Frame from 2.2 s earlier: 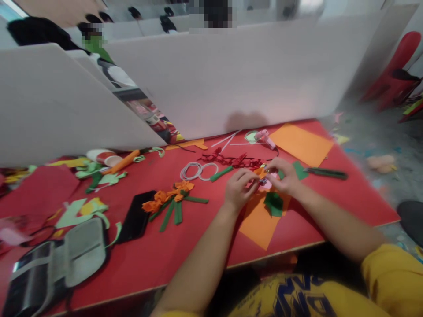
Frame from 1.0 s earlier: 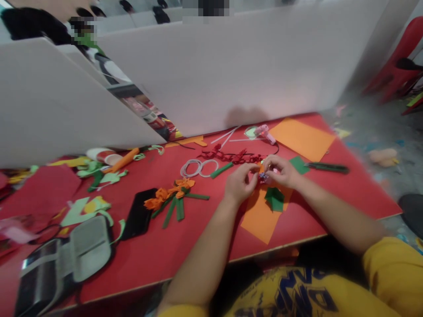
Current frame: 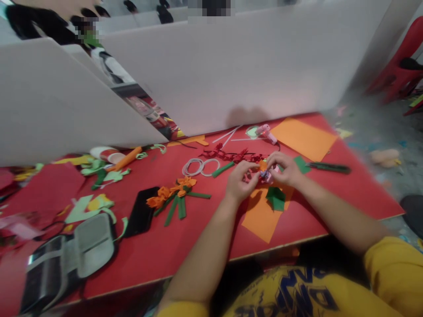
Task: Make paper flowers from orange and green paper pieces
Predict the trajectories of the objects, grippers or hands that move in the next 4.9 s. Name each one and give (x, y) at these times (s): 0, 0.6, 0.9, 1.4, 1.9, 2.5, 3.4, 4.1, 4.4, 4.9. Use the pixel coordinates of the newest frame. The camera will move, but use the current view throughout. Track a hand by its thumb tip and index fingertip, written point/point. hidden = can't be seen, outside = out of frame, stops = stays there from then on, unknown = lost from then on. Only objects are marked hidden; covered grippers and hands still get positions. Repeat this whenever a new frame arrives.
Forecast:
orange paper flower: (263, 165) (261, 168) (260, 171) (261, 174) (262, 172) (262, 174) (262, 172) (265, 168) (265, 168) (262, 169)
left hand: (258, 173)/(259, 168) (258, 169)/(256, 170) (257, 169)/(254, 169) (257, 171)/(257, 171) (263, 176)/(259, 174) (260, 173)/(256, 176) (266, 178)/(260, 175) (259, 170)/(256, 174) (259, 170)/(256, 173) (261, 174)/(259, 176)

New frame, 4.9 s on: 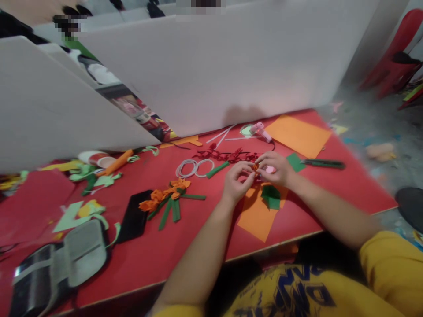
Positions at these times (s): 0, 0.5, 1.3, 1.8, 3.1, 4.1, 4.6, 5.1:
orange paper flower: (256, 167) (255, 169) (255, 168) (255, 172) hidden hidden hidden (240, 173)
dark green folded paper leaves: (271, 196) (271, 196) (271, 196) (271, 196) (261, 171) (257, 172) stops

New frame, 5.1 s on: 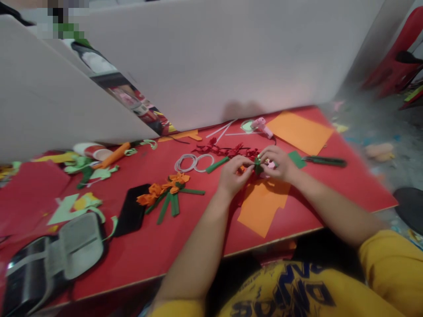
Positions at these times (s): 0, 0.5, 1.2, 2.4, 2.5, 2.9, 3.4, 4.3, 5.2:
orange paper flower: (242, 168) (242, 168) (242, 172) (252, 163) (253, 165) (259, 177) (259, 178) stops
dark green folded paper leaves: (258, 167) (258, 165) (256, 159) (267, 175) (268, 177) (269, 179) (264, 172) (254, 163) (257, 165)
left hand: (253, 166)/(254, 167) (252, 164)/(253, 163) (242, 176)/(237, 168) (245, 167)/(250, 163) (246, 168)/(252, 160) (250, 175)/(259, 166) (258, 177)/(258, 165) (250, 162)/(248, 160) (247, 166)/(247, 159)
right hand: (262, 165)/(262, 166) (260, 163)/(259, 164) (263, 158)/(263, 159) (270, 171)/(271, 170) (272, 174)/(271, 172) (275, 175)/(272, 174) (268, 168)/(269, 167) (260, 167)/(256, 167) (260, 163)/(258, 160)

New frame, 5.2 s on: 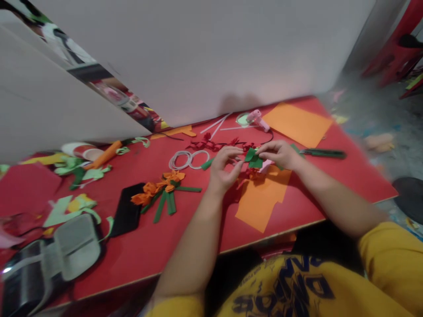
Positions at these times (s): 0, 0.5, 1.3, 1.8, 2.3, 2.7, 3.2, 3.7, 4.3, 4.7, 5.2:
orange paper flower: (251, 175) (251, 175) (251, 175) (251, 175) (251, 175) (256, 170) (258, 161) (257, 158) (254, 160) (257, 161) (259, 159)
dark green folded paper leaves: (253, 159) (253, 159) (254, 158) (256, 157) (261, 156) (263, 163) (262, 183) stops
left hand: (243, 160)/(243, 153) (254, 161)/(249, 159) (253, 165)/(249, 154) (251, 164)/(253, 157) (254, 177)/(257, 169) (253, 173)/(255, 170) (252, 163)/(249, 163) (255, 165)/(254, 161) (249, 158)/(249, 156) (248, 157)/(249, 156) (251, 160)/(248, 156)
right hand: (257, 157)/(255, 154) (255, 160)/(254, 156) (258, 156)/(259, 153) (258, 153)/(259, 150) (262, 152)/(262, 148) (262, 160)/(261, 158) (254, 167)/(256, 158) (254, 156)/(260, 158) (256, 161)/(255, 156) (257, 161)/(255, 155) (257, 164)/(256, 159)

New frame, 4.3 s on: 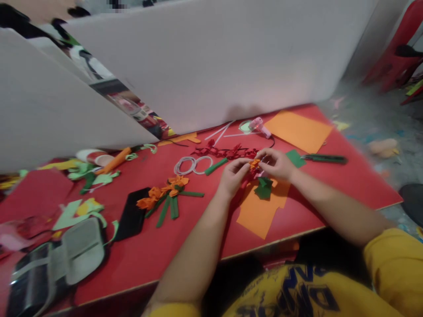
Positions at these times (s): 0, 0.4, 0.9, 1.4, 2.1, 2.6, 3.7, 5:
left hand: (250, 164)/(251, 162) (250, 163)/(251, 161) (253, 166)/(250, 161) (252, 169)/(255, 163) (252, 167)/(250, 166) (252, 168)/(249, 169) (254, 170)/(254, 161) (248, 164)/(243, 157)
right hand: (257, 167)/(256, 162) (258, 167)/(256, 161) (258, 169)/(257, 165) (259, 170)/(257, 168) (261, 170)/(258, 170) (261, 169)/(258, 170) (258, 167)/(259, 160) (254, 165)/(256, 151)

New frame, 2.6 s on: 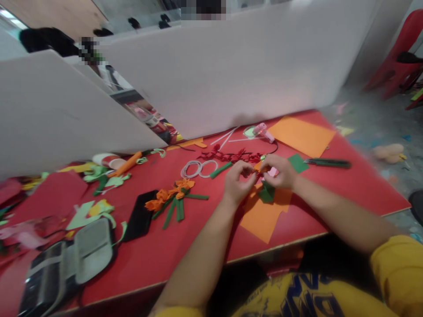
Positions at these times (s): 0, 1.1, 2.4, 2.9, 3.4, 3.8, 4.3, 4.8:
left hand: (256, 172)/(254, 172) (258, 174)/(258, 165) (253, 167)/(247, 161) (255, 169)/(252, 159) (258, 173)/(256, 161) (258, 175)/(254, 161) (258, 176)/(257, 171) (258, 175)/(261, 174)
right hand: (265, 173)/(262, 174) (262, 171)/(263, 164) (259, 168)/(260, 155) (259, 170)/(258, 157) (258, 175)/(258, 165) (258, 173)/(262, 162) (259, 174)/(262, 162) (261, 178)/(260, 168)

